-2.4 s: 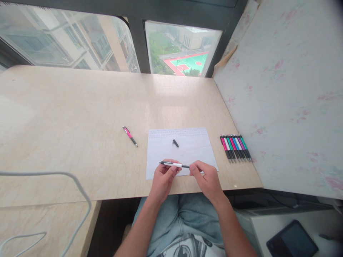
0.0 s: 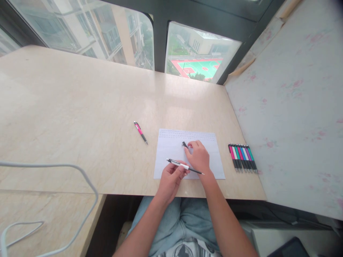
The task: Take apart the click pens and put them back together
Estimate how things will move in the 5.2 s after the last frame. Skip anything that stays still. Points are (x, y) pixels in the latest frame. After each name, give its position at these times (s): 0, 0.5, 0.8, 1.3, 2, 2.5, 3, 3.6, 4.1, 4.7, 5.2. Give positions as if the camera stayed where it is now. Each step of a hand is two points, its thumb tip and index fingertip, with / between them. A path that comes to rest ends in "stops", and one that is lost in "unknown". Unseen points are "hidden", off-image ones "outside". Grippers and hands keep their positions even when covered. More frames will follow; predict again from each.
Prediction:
black pen grip sleeve: (185, 146) (206, 163) (211, 174) (204, 172) (195, 168) (194, 166) (195, 166) (195, 166) (197, 167) stops
silver pen tip cone: (183, 143) (183, 143) (183, 143) (183, 143) (183, 143) (187, 147) (204, 170) stops
right hand: (187, 147)/(187, 147) (208, 166)/(207, 165) (215, 176)/(213, 174) (203, 175)/(200, 173) (196, 158)/(193, 154) (188, 148)/(185, 148) (206, 171)/(204, 170) (207, 170)/(204, 169) (206, 171)/(204, 170) (205, 171)/(202, 170) (206, 170)/(202, 173)

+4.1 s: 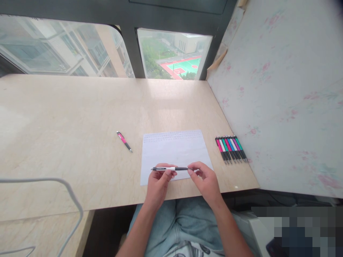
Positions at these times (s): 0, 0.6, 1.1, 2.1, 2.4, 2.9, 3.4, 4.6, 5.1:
white click pen: (170, 168) (170, 168) (170, 169) (170, 169) (170, 169) (171, 170) (173, 173) (181, 168) (200, 159)
black pen grip sleeve: (181, 168) (180, 169) (181, 170) (181, 170) (181, 169) (181, 171) (179, 183) (178, 182) (194, 167)
silver pen tip cone: (188, 168) (187, 169) (188, 170) (188, 170) (188, 170) (186, 180) (183, 191) (177, 189) (190, 173)
left hand: (171, 170)/(171, 168) (170, 170)/(170, 167) (170, 170)/(170, 168) (170, 170)/(171, 168) (170, 169)/(170, 168) (171, 171)/(171, 170) (173, 171)/(175, 166) (180, 176)/(175, 176) (175, 172)/(176, 171)
right hand: (190, 171)/(188, 170) (189, 171)/(187, 171) (189, 170)/(187, 174) (190, 169)/(189, 177) (191, 168)/(188, 171) (190, 169)/(191, 180) (186, 168)/(182, 169) (180, 170)/(186, 148) (200, 159)/(209, 145)

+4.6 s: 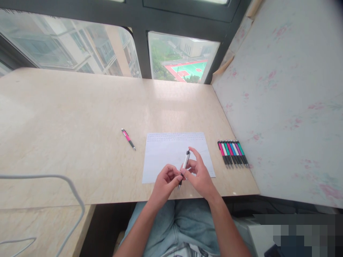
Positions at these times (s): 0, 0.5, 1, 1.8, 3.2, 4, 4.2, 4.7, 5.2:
white click pen: (184, 168) (202, 161) (210, 157) (205, 159) (207, 161) (181, 159) (175, 150) (167, 148) (168, 148)
black pen grip sleeve: (180, 182) (196, 169) (202, 163) (198, 165) (197, 164) (171, 156) (166, 150) (162, 149) (163, 148)
silver pen tip cone: (178, 188) (192, 174) (197, 167) (194, 169) (191, 165) (166, 155) (161, 150) hidden hidden
white sheet of paper: (178, 156) (178, 156) (178, 156) (178, 156) (178, 156) (186, 160) stops
left hand: (182, 176)/(177, 175) (177, 171)/(178, 171) (170, 167)/(171, 166) (170, 167)/(170, 166) (156, 170)/(157, 160) (164, 175)/(164, 163) stops
right hand: (183, 170)/(189, 149) (202, 160)/(211, 147) (210, 157)/(222, 148) (206, 158)/(217, 149) (205, 154)/(194, 156) (169, 153)/(168, 158) (165, 145)/(165, 152) (158, 144)/(160, 151) (158, 144)/(159, 151)

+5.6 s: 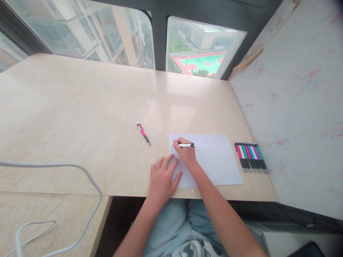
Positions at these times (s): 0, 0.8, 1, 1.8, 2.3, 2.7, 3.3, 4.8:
white click pen: (184, 145) (193, 142) (199, 147) (219, 164) (216, 159) (215, 159) (239, 155) (242, 157)
black pen grip sleeve: (179, 145) (183, 142) (192, 155) (214, 173) hidden hidden hidden (245, 164)
silver pen tip cone: hidden (177, 142) (189, 160) (218, 182) hidden hidden hidden (246, 171)
white sheet of paper: (203, 159) (203, 159) (202, 159) (201, 158) (201, 158) (193, 157) stops
left hand: (178, 172)/(178, 161) (178, 172)/(178, 161) (177, 171)/(177, 160) (173, 168)/(174, 159) (183, 171)/(185, 164) (183, 172)/(185, 165) (182, 172)/(185, 164) (148, 142)/(142, 138)
right hand: (175, 141)/(176, 148) (186, 134)/(182, 143) (191, 140)/(190, 138) (211, 157)/(217, 145) (215, 161)/(214, 152) (214, 164)/(212, 164) (237, 157)/(237, 158) (198, 165)/(197, 157)

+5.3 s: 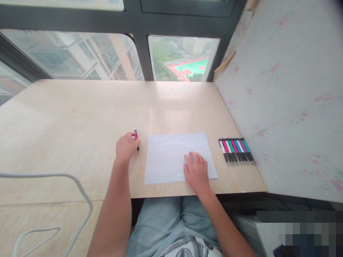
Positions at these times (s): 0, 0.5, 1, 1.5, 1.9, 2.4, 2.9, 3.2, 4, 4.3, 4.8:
pink click pen: (137, 140) (165, 163) (168, 169) (170, 169) (169, 169) (168, 171) (167, 171) (166, 170) (163, 169) (160, 168) (146, 165)
black pen grip sleeve: (138, 147) (173, 169) (179, 172) (181, 171) (180, 171) (180, 171) (179, 171) (177, 170) (174, 169) (172, 168) (156, 164)
silver pen tip cone: (158, 159) (180, 173) hidden hidden hidden hidden hidden (184, 170) (182, 168) (184, 167) (175, 160)
left hand: (138, 139)/(136, 137) (165, 163)/(163, 160) (168, 170)/(167, 164) (171, 171)/(171, 168) (170, 169)/(169, 167) (170, 170)/(172, 169) (171, 171)/(173, 170) (170, 169)/(172, 168) (168, 168)/(170, 168) (165, 167)/(168, 167) (149, 164)/(152, 163)
right hand: (186, 165)/(185, 157) (188, 165)/(184, 172) (186, 168)/(184, 182) (188, 167)/(189, 181) (188, 168)/(188, 181) (188, 167)/(189, 181) (186, 169)/(186, 179) (185, 171)/(183, 167) (183, 169)/(183, 170) (186, 168)/(185, 168) (177, 162)/(175, 162)

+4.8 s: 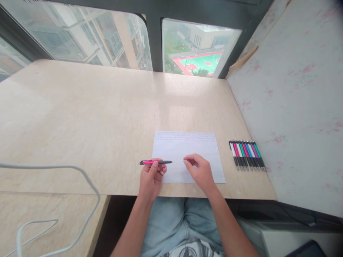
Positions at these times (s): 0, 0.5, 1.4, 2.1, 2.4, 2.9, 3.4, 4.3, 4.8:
pink click pen: (155, 163) (156, 162) (161, 165) (160, 165) (160, 164) (159, 164) (160, 164) (178, 170) (178, 170)
black pen grip sleeve: (165, 162) (166, 163) (173, 167) (178, 166) (179, 166) (181, 150) (173, 146) stops
silver pen tip cone: (184, 160) (169, 143) stops
left hand: (158, 162)/(161, 161) (159, 162)/(162, 162) (167, 166)/(168, 165) (166, 166)/(165, 164) (165, 166)/(164, 163) (163, 165)/(163, 162) (163, 165)/(164, 162) (181, 170)/(183, 170) (181, 171)/(182, 169)
right hand: (186, 162)/(184, 161) (171, 145)/(168, 145) (178, 168)/(176, 169) (180, 168)/(178, 166) (182, 168)/(179, 164) (183, 154)/(181, 152) (180, 148)/(177, 153) (193, 172)/(191, 171) (194, 171)/(191, 173)

